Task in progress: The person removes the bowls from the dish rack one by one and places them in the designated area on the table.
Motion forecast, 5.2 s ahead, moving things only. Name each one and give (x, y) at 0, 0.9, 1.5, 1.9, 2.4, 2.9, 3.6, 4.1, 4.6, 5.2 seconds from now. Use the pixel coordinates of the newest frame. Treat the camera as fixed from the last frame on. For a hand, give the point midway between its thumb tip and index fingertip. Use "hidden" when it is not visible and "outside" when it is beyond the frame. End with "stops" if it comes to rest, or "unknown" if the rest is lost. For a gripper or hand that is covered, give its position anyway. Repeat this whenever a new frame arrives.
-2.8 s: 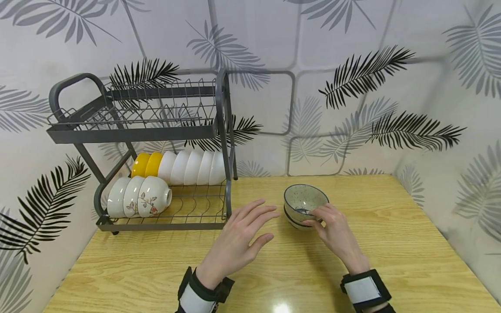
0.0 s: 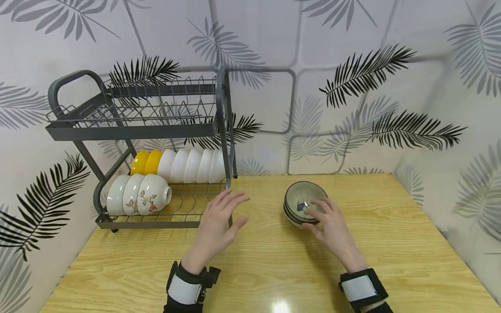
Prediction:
white floral bowl with dark rim: (153, 194) (155, 193) (157, 192) (158, 191) (157, 191) (156, 187) (169, 177) (193, 175) (228, 189) (261, 211)
left hand: (249, 202) (159, 194) (162, 197) (163, 197) (162, 193) (159, 190) (169, 186) (190, 188) (221, 198) (251, 218)
right hand: (301, 214) (305, 202) (304, 201) (305, 201) (305, 200) (305, 199) (303, 197) (302, 199) (298, 202) (288, 212)

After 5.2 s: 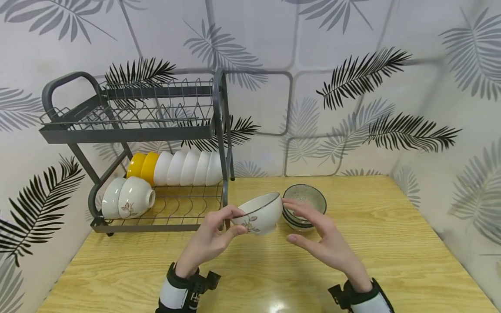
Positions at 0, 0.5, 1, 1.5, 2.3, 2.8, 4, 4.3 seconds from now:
white floral bowl with dark rim: (258, 214) (268, 228) (275, 238) (274, 229) (281, 221) (292, 213) (311, 203) (318, 201)
left hand: (249, 221) (257, 232) (264, 241) (264, 237) (264, 222) stops
right hand: (285, 214) (281, 222) (284, 246) (282, 241) (288, 235) (295, 228) (309, 214) (312, 212)

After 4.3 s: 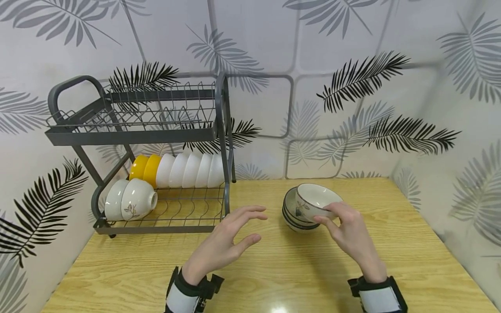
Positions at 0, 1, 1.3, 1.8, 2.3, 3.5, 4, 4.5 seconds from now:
white floral bowl with dark rim: (319, 203) (333, 200) (336, 199) (343, 198) (346, 199) (349, 202) (350, 207) (350, 214)
right hand: (313, 213) (325, 208) (328, 207) (334, 207) (337, 207) (338, 209) (339, 212) (340, 217)

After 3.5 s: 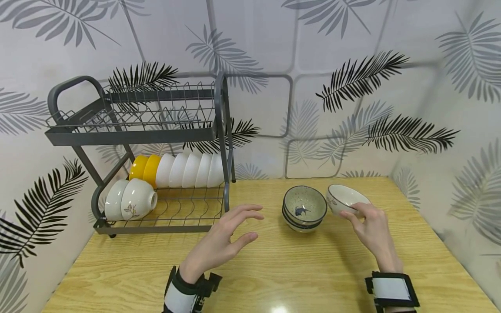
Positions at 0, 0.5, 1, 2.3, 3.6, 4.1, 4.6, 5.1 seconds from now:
white floral bowl with dark rim: (348, 202) (350, 207) (350, 214) (355, 215) stops
white floral bowl with dark rim: (139, 199) (139, 199) (139, 199) (139, 199) (141, 197) (142, 196) (146, 193) (158, 184)
left hand: (262, 221) (261, 221) (259, 219) (154, 197) (143, 194) (144, 192) (148, 186) (162, 184)
right hand: (338, 209) (338, 212) (340, 216) (341, 199) (343, 194) (339, 193) (340, 193) (337, 189)

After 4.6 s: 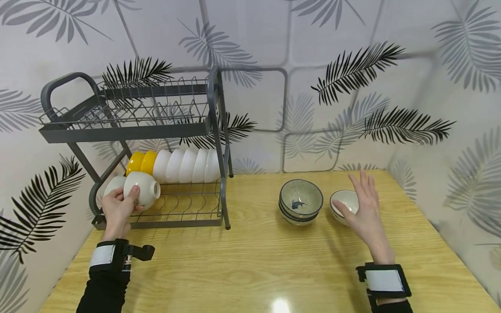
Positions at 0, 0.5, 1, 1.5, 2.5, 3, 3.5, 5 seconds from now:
white floral bowl with dark rim: (142, 190) (152, 180) (174, 184) (196, 186) (253, 214) (264, 222) (278, 214) (351, 193)
left hand: (145, 183) (158, 181) (178, 187) (201, 196) (253, 230) (262, 240) (260, 227) (252, 220)
right hand: (335, 186) (333, 182) (322, 183) (303, 193) (267, 224) (271, 243) (282, 235) (338, 205)

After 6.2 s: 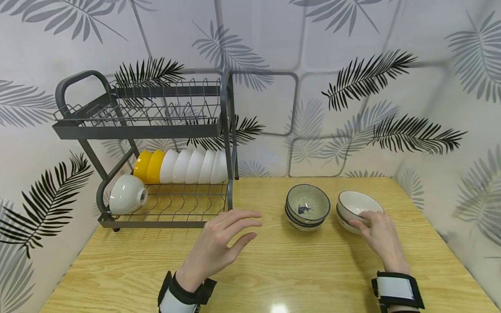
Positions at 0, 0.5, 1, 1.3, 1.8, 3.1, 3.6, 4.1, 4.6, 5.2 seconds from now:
white floral bowl with dark rim: (128, 195) (128, 195) (128, 195) (128, 195) (128, 195) (128, 195) (128, 194) (128, 193) (129, 193) (138, 187)
left hand: (260, 224) (260, 224) (259, 224) (257, 223) (240, 207) (163, 186) (139, 184) (134, 181) (133, 180) (144, 182)
right hand: (347, 215) (346, 216) (345, 218) (345, 218) (345, 208) (320, 204) (301, 213) (290, 219) (292, 219) (294, 217)

